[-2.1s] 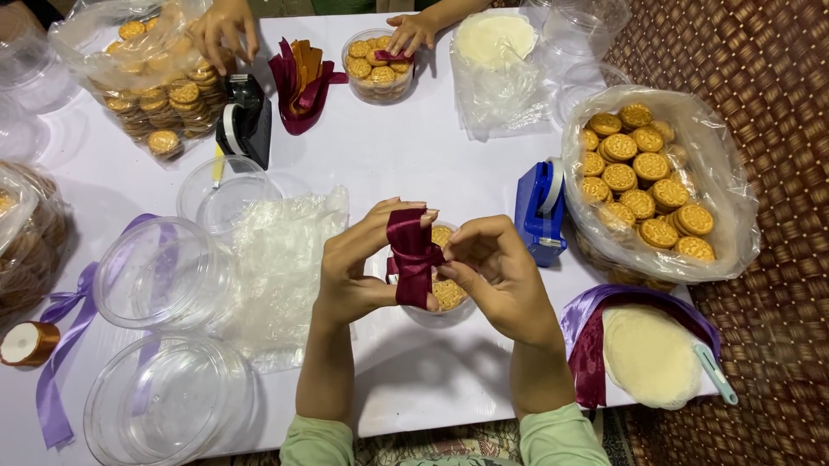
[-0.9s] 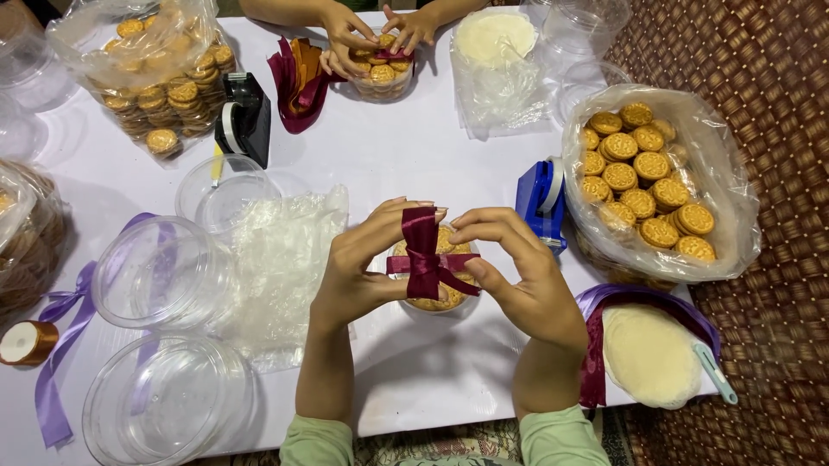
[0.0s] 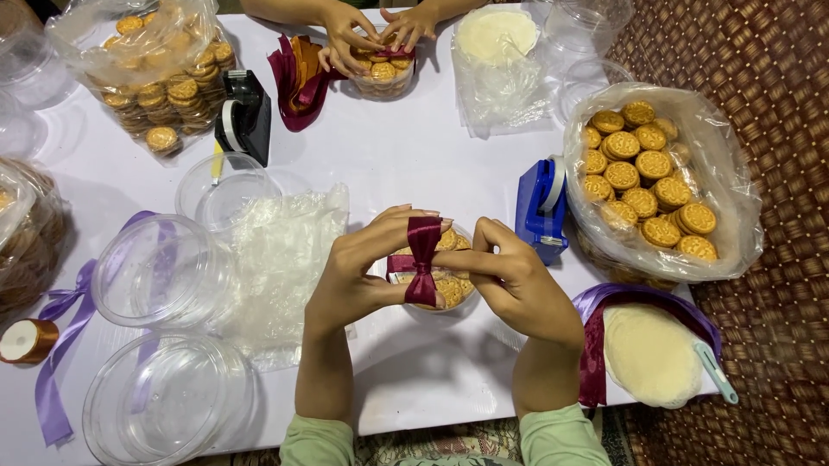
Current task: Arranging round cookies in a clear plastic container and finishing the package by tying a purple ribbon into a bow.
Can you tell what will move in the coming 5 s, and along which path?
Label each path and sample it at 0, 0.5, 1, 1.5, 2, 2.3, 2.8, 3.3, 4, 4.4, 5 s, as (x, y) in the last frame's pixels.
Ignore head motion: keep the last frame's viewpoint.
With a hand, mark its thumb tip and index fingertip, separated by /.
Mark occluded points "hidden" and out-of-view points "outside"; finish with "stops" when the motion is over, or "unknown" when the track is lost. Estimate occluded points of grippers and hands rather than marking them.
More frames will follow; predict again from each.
maroon satin ribbon bow: (422, 264) (412, 259) (421, 259) (395, 262) (419, 272) (420, 272) (421, 289) (420, 274) (432, 285) (441, 277) (438, 250)
left hand: (447, 291)/(441, 233) (438, 281)/(429, 221) (442, 277)/(435, 223) (413, 291)/(401, 224) (441, 308)/(436, 245) (443, 298)/(440, 240) (448, 328)/(440, 252) (444, 343)/(439, 239) (455, 345)/(456, 249) (454, 353)/(461, 251) (461, 299)/(448, 220)
right hand: (469, 262)/(430, 260) (463, 248)/(449, 235) (444, 232)/(444, 230) (475, 250)/(479, 252) (472, 262)/(476, 217) (461, 245)/(456, 240) (460, 257)/(450, 252) (460, 261)/(453, 242) (425, 266)/(430, 276) (454, 248)/(451, 257) (444, 251)/(447, 236)

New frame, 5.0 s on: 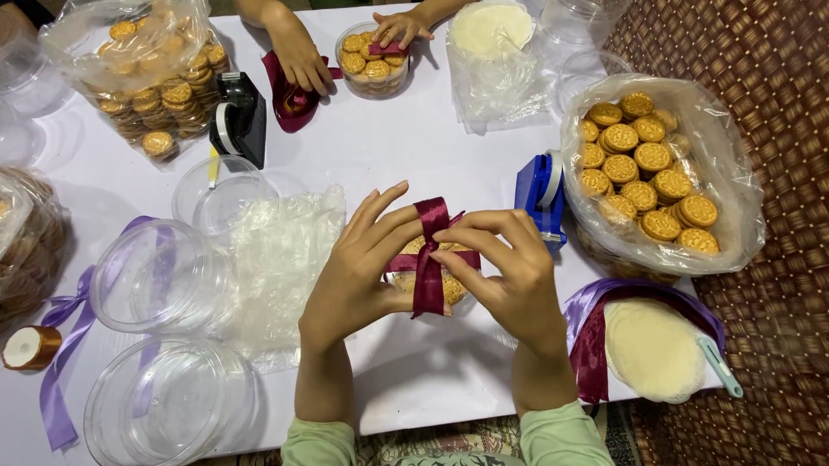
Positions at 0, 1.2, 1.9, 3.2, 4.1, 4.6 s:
maroon satin ribbon bow: (430, 250) (446, 240) (442, 257) (439, 255) (448, 247) (450, 241)
left hand: (455, 298)/(440, 219) (407, 244)/(425, 220) (423, 247)/(424, 236) (436, 249)/(425, 248) stops
right hand: (436, 251)/(439, 235) (458, 225)/(454, 226) (440, 247)/(433, 241) (451, 243)/(445, 248) (464, 234)/(461, 231) (466, 225)/(461, 220)

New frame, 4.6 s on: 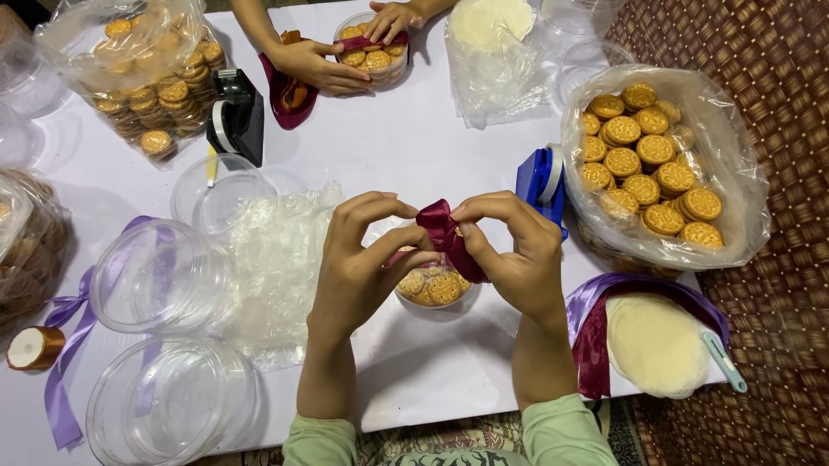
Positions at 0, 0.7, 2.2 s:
left hand: (436, 250)/(424, 243) (434, 265)/(423, 258) (441, 263)/(402, 194)
right hand: (463, 221)/(458, 216) (479, 211)/(475, 206) (463, 219)/(458, 213)

